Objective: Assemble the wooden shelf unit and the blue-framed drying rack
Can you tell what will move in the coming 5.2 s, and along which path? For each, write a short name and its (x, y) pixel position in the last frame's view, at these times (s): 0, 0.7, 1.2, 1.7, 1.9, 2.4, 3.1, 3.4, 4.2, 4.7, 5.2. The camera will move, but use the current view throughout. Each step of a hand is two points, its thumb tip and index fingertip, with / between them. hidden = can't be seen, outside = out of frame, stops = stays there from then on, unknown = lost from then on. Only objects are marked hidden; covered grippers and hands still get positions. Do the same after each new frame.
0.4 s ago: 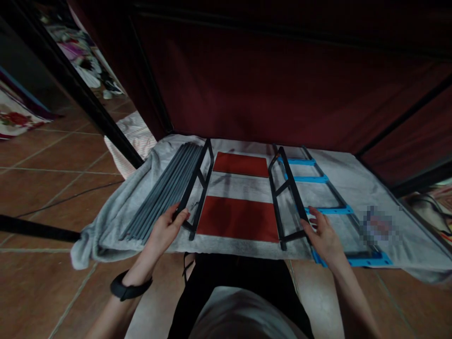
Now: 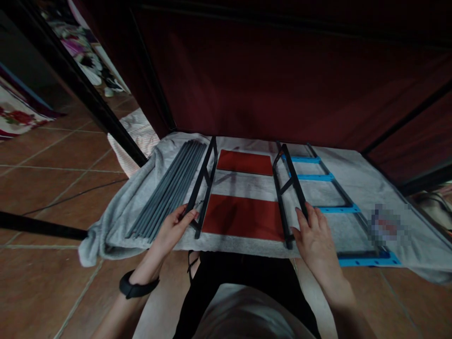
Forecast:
black metal side frame: (205, 179) (204, 180) (204, 180) (207, 182) (209, 182) (208, 181) (205, 183) (202, 186) (199, 187) (196, 188) (200, 195)
large red-brown wooden board: (243, 217) (241, 217) (246, 217) (251, 230) (251, 231) (251, 232) (265, 233) (262, 232) (259, 237) (257, 235) (254, 238)
left hand: (199, 211)/(199, 211) (193, 208)/(200, 212) (195, 204)/(199, 212) (206, 210)/(206, 213) (207, 210)/(208, 211) (201, 210)/(210, 210) (200, 216)/(204, 208) (196, 231)/(202, 227) (188, 219)/(195, 222) (184, 213)/(187, 211) (186, 218)/(185, 218)
right hand: (294, 226)/(292, 208) (253, 204)/(253, 200) (257, 202)/(259, 200) (269, 227)/(272, 225) (269, 229)/(271, 227) (265, 230)/(260, 225) (212, 230)/(195, 215) (219, 225)/(197, 217) (215, 226)/(196, 214) (214, 226)/(197, 210) (214, 227)/(200, 211)

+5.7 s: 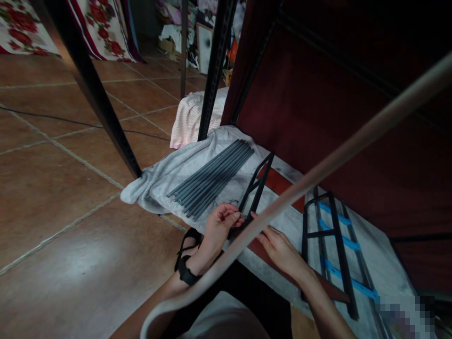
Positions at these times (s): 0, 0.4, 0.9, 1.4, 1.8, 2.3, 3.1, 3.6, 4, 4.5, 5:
small screw: (239, 214) (241, 215) (245, 215) (245, 218) stops
left hand: (242, 214)/(237, 212) (244, 214)/(239, 212) (248, 218)/(245, 215) (251, 219)/(245, 215) (251, 220)/(245, 215) (250, 219)/(246, 213) (249, 218)/(247, 214) (250, 224)/(248, 218) (251, 220)/(245, 217) stops
right hand: (258, 237)/(251, 214) (258, 237)/(252, 213) (258, 235)/(251, 211) (258, 234)/(246, 224) (252, 230)/(247, 226) (250, 229)/(245, 223) (250, 228)/(246, 224) (258, 230)/(252, 227) (258, 232)/(250, 227) (257, 230)/(249, 223) (257, 231)/(249, 223)

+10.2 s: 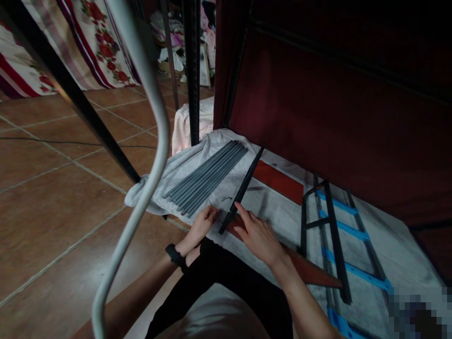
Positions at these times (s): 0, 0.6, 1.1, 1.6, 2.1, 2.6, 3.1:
large red-brown wooden board: (289, 258) (277, 261) stops
left hand: (219, 211)/(219, 216) (222, 223)/(222, 228) (224, 223)/(222, 225) (225, 225)/(223, 225) (224, 223)/(222, 225) (223, 227)/(223, 225) (222, 228)/(225, 222)

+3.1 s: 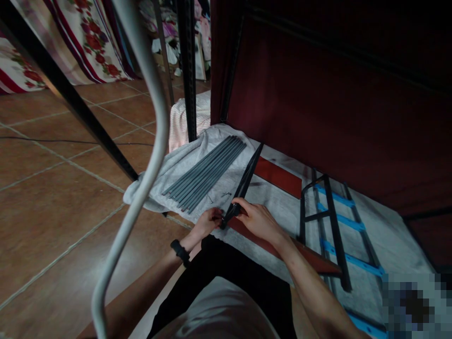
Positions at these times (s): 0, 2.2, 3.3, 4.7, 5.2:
black metal side frame: (244, 183) (245, 180) (266, 181) (245, 175) (245, 175)
black metal side frame: (320, 217) (320, 217) (331, 219) (321, 217) (321, 217)
large red-brown wooden board: (278, 251) (291, 251) (291, 246) stops
right hand: (237, 215)/(229, 204) (235, 217)/(227, 206) (351, 281)/(344, 267) (326, 297)/(321, 289) (370, 303)/(354, 289)

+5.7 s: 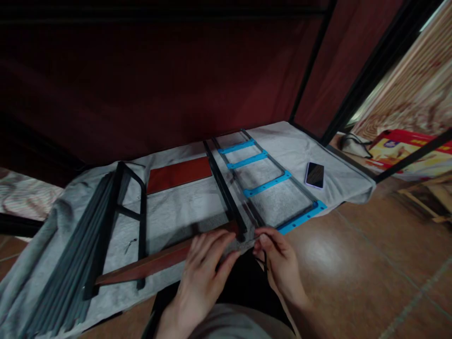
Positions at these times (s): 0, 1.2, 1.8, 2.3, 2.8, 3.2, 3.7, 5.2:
small screw: (254, 232) (245, 217) (244, 220) (244, 220) (245, 220) (244, 220) (244, 220) (240, 218)
left hand: (234, 253)/(236, 237) (233, 226)/(237, 210) (232, 226)/(237, 224) stops
right hand: (260, 236)/(254, 234) (248, 215)/(243, 215) (245, 217)/(244, 226) (245, 214)/(246, 229) (249, 218)/(246, 220) (245, 217)/(248, 229) (247, 217)/(243, 223) (244, 216)/(242, 221)

